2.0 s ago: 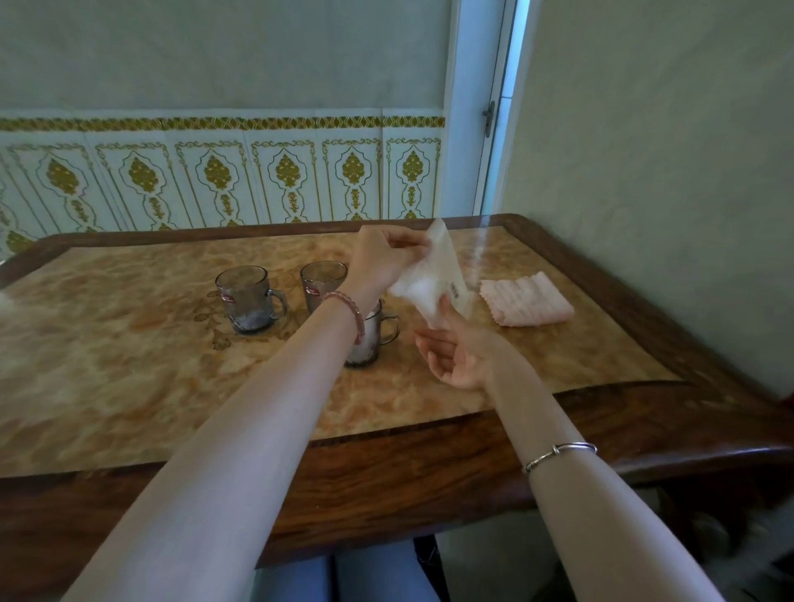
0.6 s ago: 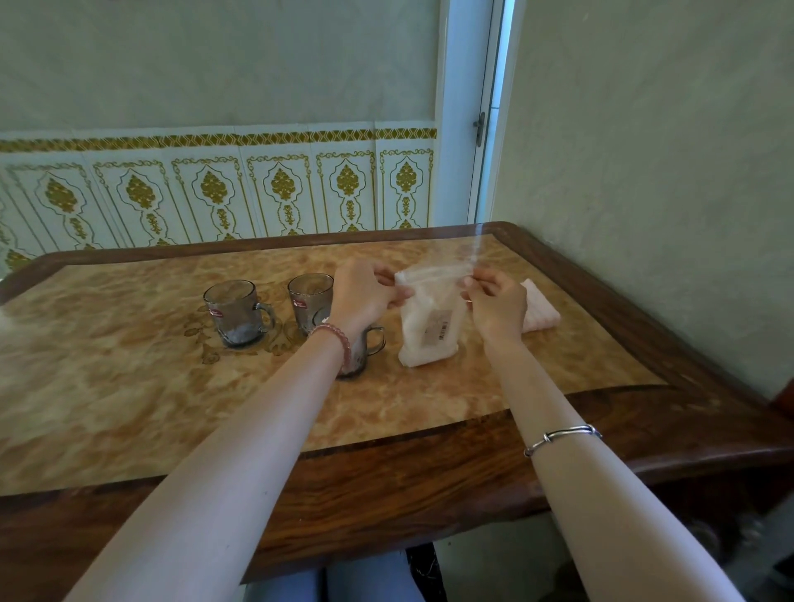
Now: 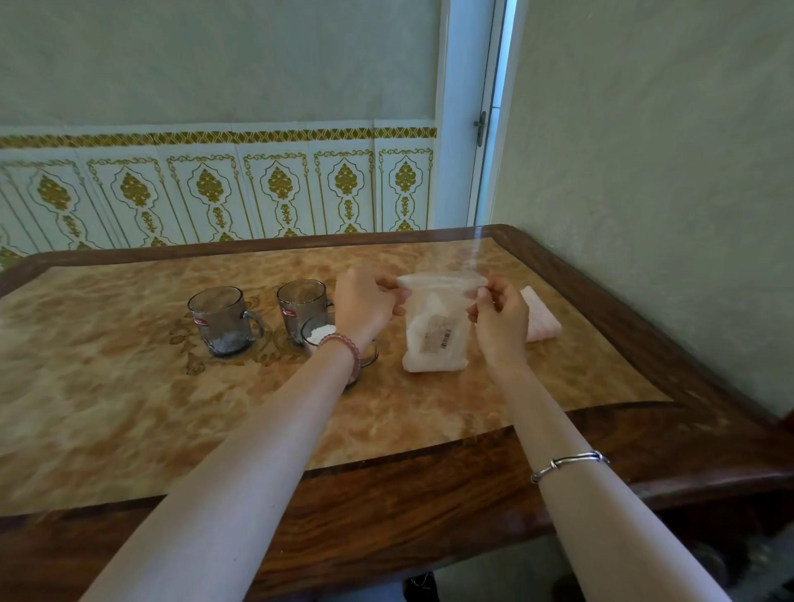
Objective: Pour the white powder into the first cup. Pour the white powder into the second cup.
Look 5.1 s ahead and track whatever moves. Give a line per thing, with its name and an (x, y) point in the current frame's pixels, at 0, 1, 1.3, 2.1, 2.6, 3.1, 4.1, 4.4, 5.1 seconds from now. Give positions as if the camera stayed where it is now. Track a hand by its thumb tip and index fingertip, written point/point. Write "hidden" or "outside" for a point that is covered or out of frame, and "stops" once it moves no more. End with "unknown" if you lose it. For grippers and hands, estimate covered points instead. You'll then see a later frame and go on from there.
plastic bag of white powder: (437, 321) (449, 319) (464, 311) (484, 302) (476, 314) stops
smoky glass mug: (323, 338) (323, 338) (323, 338) (323, 338) (320, 363) (352, 326) (370, 302) stops
left hand: (405, 290)/(402, 289) (417, 281)/(429, 284) (428, 266)/(434, 259) (339, 287)/(356, 275) (293, 367)/(302, 334) (328, 333)/(347, 307) (356, 318)/(339, 274) (317, 317)/(304, 271) (290, 322)/(281, 294)
right hand: (485, 287)/(480, 280) (497, 282)/(490, 283) (515, 276)/(511, 275) (449, 323)/(446, 316) (366, 376)/(355, 358) (387, 347)/(370, 322) (390, 332)/(382, 321) (376, 330)/(376, 313) (319, 336)/(311, 315)

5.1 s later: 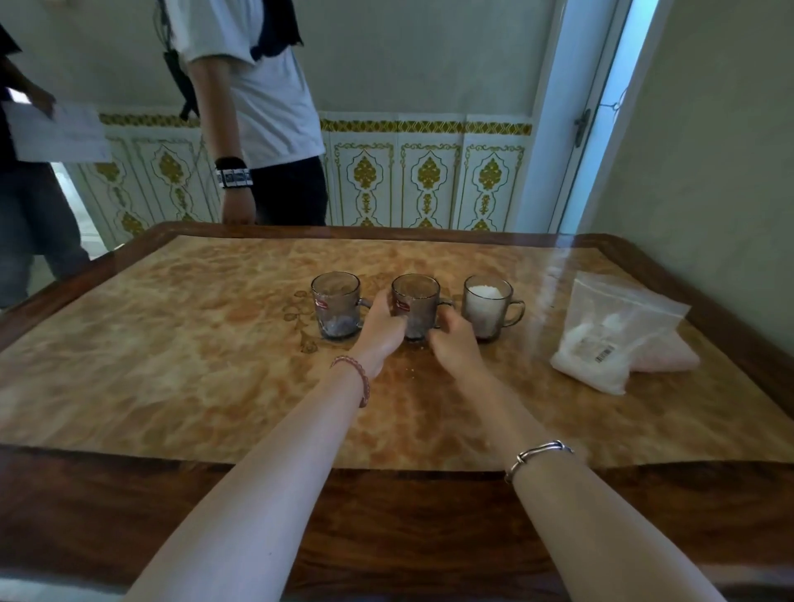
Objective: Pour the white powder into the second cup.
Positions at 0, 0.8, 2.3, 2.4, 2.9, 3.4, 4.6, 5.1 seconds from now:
plastic bag of white powder: (610, 335) (610, 335) (606, 331) (604, 333) (591, 337) (559, 327) (494, 292) (472, 286)
smoky glass mug: (416, 307) (430, 343) (442, 365) stops
left hand: (404, 316)/(395, 286) (419, 347)/(416, 324) (589, 308)/(585, 267) (587, 309)/(586, 267) (621, 303)/(592, 273) (582, 280)/(573, 284) (448, 293)/(447, 296) (431, 302)/(428, 310)
right hand: (431, 333)/(422, 311) (450, 368)/(439, 360) (629, 326)/(667, 328) (626, 321)/(642, 321) (607, 293)/(603, 298) (558, 312)/(575, 323) (535, 308)/(522, 288) (508, 272)/(493, 267)

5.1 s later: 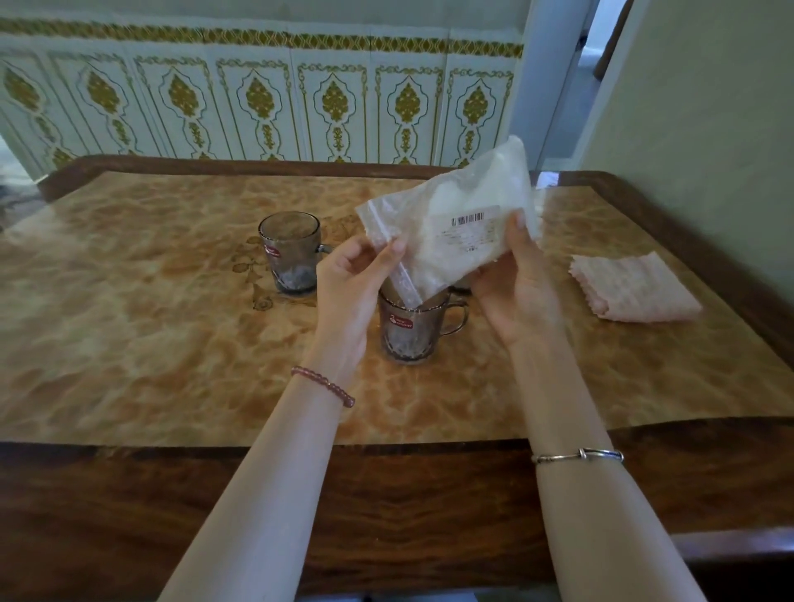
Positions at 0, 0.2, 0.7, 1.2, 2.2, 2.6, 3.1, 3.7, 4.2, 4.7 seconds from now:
plastic bag of white powder: (454, 225) (457, 223) (455, 225) (462, 219) (459, 221) (458, 217) (469, 214) stops
left hand: (403, 246)/(400, 255) (403, 247)/(402, 251) (396, 243)/(396, 239) (394, 242)/(394, 240) (409, 247)/(408, 251) (400, 242)/(399, 245) (409, 248)/(405, 248) (411, 249)/(407, 248) (407, 246)/(405, 247) (400, 244)/(400, 245)
right hand: (501, 204)/(480, 202) (506, 203)/(485, 201) (512, 202)/(472, 200) (490, 216)/(472, 193) (453, 236)/(454, 205) (463, 235)/(464, 203) (473, 229)/(475, 196) (467, 233)/(478, 200) (475, 230)/(483, 200) (477, 228)/(486, 195)

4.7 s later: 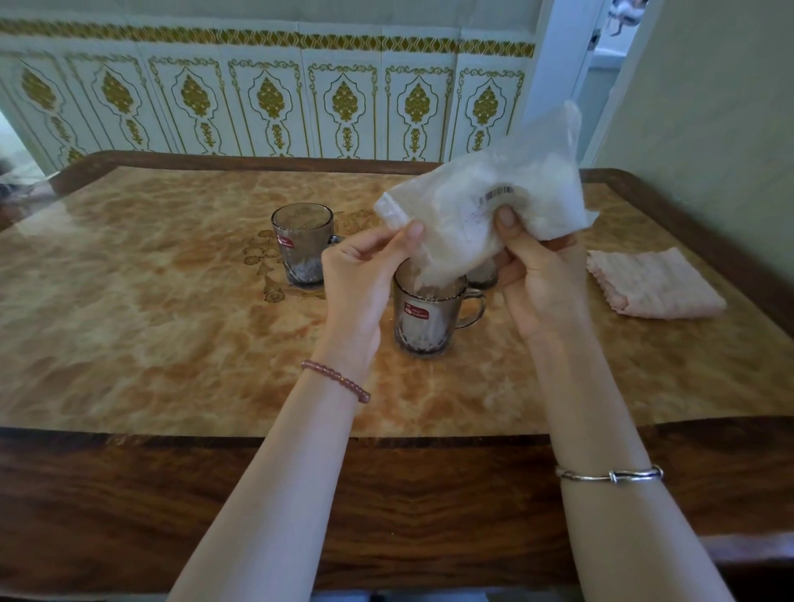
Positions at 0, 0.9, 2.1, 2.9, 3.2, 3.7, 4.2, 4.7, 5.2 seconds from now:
right hand: (498, 214)/(506, 183) (493, 213)/(503, 182) (498, 214)/(503, 184) (512, 203)/(510, 186) (508, 206)/(506, 184) (503, 208)/(508, 183) (503, 206)/(513, 182) (505, 205)/(508, 178) (511, 205)/(515, 180)

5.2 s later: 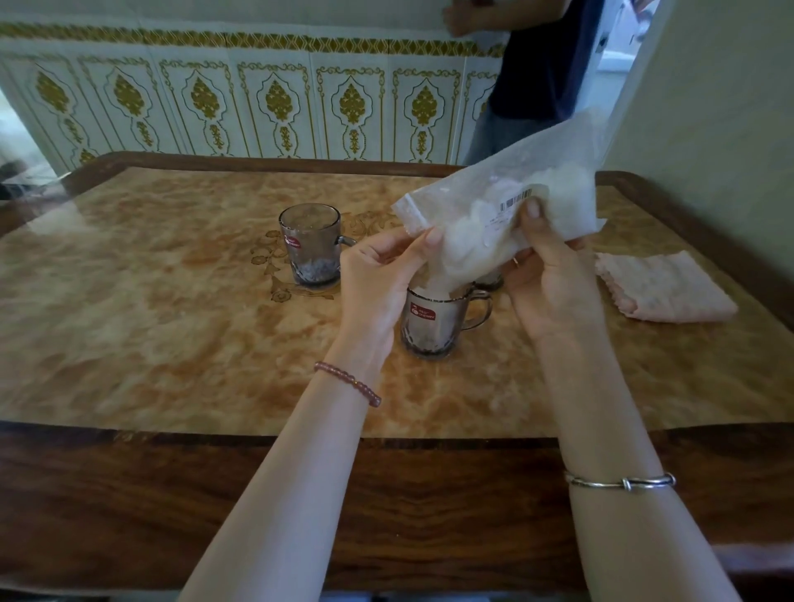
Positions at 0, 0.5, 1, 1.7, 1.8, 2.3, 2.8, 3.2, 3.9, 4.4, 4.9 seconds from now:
right hand: (519, 205)/(523, 181) (513, 208)/(523, 184) (525, 202)/(531, 178) (523, 200)/(527, 174) (526, 200)/(529, 177) (527, 198)/(524, 170) (526, 197)/(525, 170) (528, 196)/(526, 166) (529, 197)/(531, 163) (534, 196)/(532, 172) (529, 199)/(531, 170)

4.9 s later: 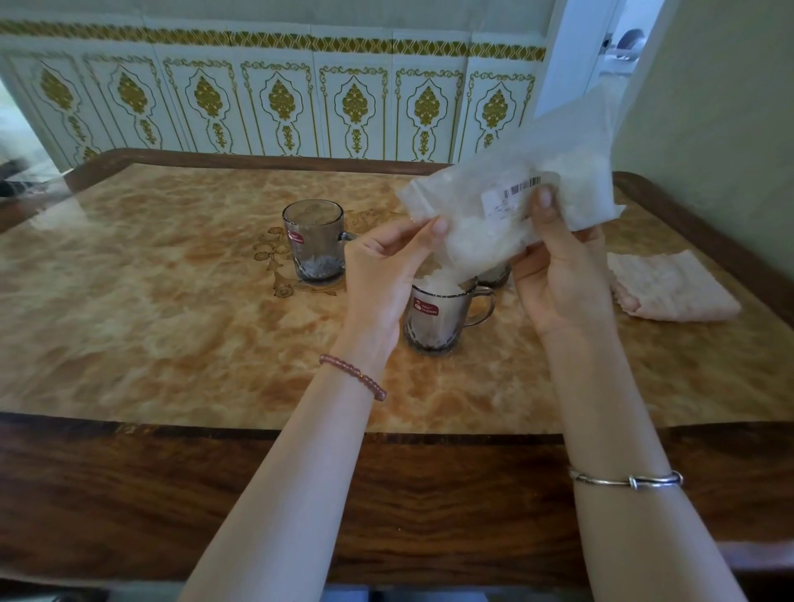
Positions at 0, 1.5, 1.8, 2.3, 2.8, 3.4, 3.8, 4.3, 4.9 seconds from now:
plastic bag of white powder: (516, 189) (526, 206) (533, 202) (546, 255) (570, 278) (552, 285) (569, 287) (598, 290) (635, 275)
left hand: (444, 230)/(440, 222) (479, 262)/(468, 229) (496, 247)/(476, 225) (541, 268)/(538, 241) (555, 256)/(558, 229) (547, 250)/(557, 233) (569, 249)/(557, 219) (584, 246)/(576, 246) (606, 224)/(606, 225)
right hand: (533, 194)/(536, 166) (542, 218)/(529, 208) (542, 214)/(531, 206) (554, 280)/(518, 289) (604, 270)/(584, 275) (575, 218)/(567, 189) (613, 228)/(620, 205) (653, 241)/(671, 218) (693, 237)/(710, 217)

